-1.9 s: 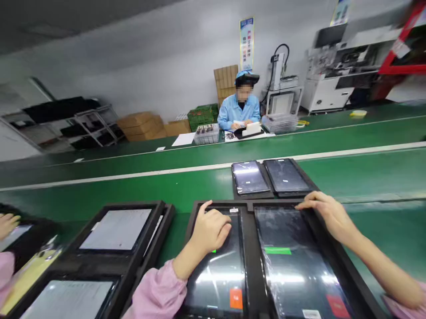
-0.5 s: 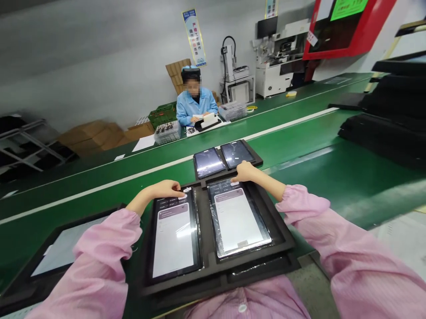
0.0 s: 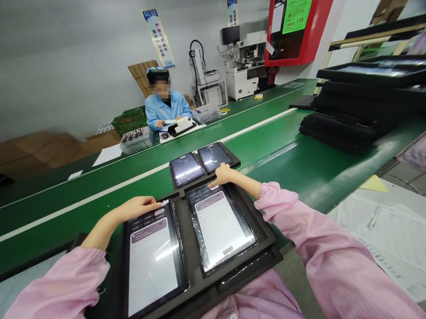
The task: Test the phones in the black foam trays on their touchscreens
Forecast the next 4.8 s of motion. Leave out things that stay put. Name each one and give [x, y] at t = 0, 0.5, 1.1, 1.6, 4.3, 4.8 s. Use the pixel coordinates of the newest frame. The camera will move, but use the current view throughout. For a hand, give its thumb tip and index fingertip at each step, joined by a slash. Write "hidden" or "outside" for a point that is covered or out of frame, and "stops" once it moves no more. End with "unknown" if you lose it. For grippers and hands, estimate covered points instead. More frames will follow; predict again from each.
black foam tray with two tablets: [188, 241] [188, 241] [188, 241] [188, 241] [198, 233] [223, 198]
left hand: [165, 203]/[149, 211] [165, 221]/[160, 211] [169, 236]/[165, 212] [155, 240]/[160, 212] unknown

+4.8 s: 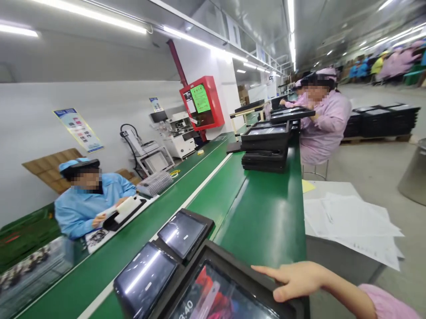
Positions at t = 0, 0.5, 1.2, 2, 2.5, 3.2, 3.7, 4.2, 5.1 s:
black foam tray with two tablets: [223, 297] [241, 246] [258, 228] stops
right hand: [269, 300]/[254, 272] [296, 210]/[295, 214] [247, 276]/[233, 278] unknown

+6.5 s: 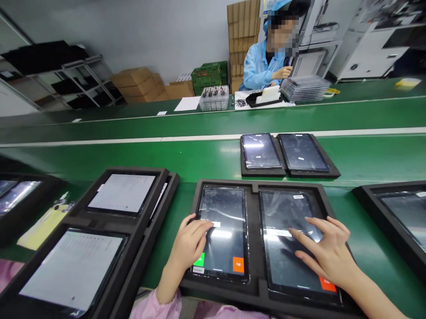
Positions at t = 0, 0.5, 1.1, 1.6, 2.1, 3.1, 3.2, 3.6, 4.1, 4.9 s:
left hand: [202, 231]/[215, 227] [218, 212]/[227, 209] [243, 210]/[253, 195] [239, 203]/[235, 204] [226, 186]/[228, 191] [232, 184]/[221, 187] [232, 182]/[221, 186] [227, 204]/[226, 186] [228, 189]/[227, 191] [231, 227]/[235, 187]
right hand: [298, 250]/[291, 235] [294, 241]/[284, 225] [292, 208]/[284, 203] [313, 198]/[293, 200] [312, 191]/[299, 193] [286, 193]/[301, 190] [286, 194]/[300, 190] [290, 216]/[297, 192] [317, 213]/[310, 204] [319, 241]/[301, 234]

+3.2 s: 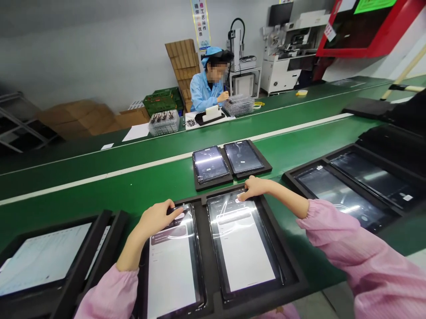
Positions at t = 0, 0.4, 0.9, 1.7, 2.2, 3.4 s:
left hand: [181, 207]/[172, 214] [181, 231]/[180, 212] [182, 214]/[183, 217] [189, 254]/[188, 211] [192, 259]/[188, 213] [193, 223]/[197, 212]
right hand: [234, 202]/[247, 193] [242, 221]/[245, 196] [257, 211]/[254, 205] [260, 237]/[249, 236] [265, 239]/[254, 238] [230, 241]/[222, 235]

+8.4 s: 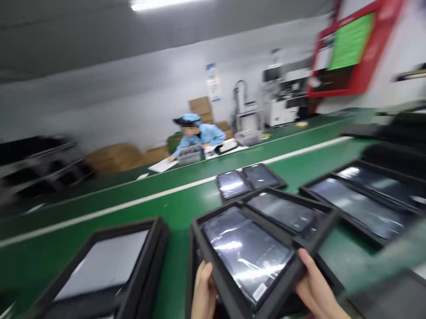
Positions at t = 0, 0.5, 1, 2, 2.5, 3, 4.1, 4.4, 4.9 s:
black foam tray with two tablets: [266, 237] [306, 216] [345, 196] stops
left hand: [212, 262]/[215, 260] [262, 268]/[268, 257] [213, 278]/[213, 279] [239, 229]/[245, 227] [234, 261]/[245, 247] [205, 277]/[212, 276] [196, 253]/[196, 240] [198, 254]/[199, 243] [206, 256]/[205, 246]

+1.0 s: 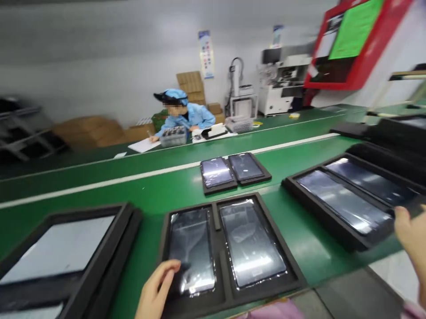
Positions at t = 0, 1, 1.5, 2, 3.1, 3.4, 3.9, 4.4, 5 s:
left hand: [177, 273]/[180, 270] [211, 223]/[218, 221] [178, 282]/[193, 266] [172, 268]/[181, 265] [166, 244]/[169, 230] [168, 245]/[172, 232] [177, 246]/[178, 236] [168, 248]/[166, 235] [175, 251]/[167, 238]
right hand: [396, 208]/[417, 206] [271, 212]/[260, 201] unknown

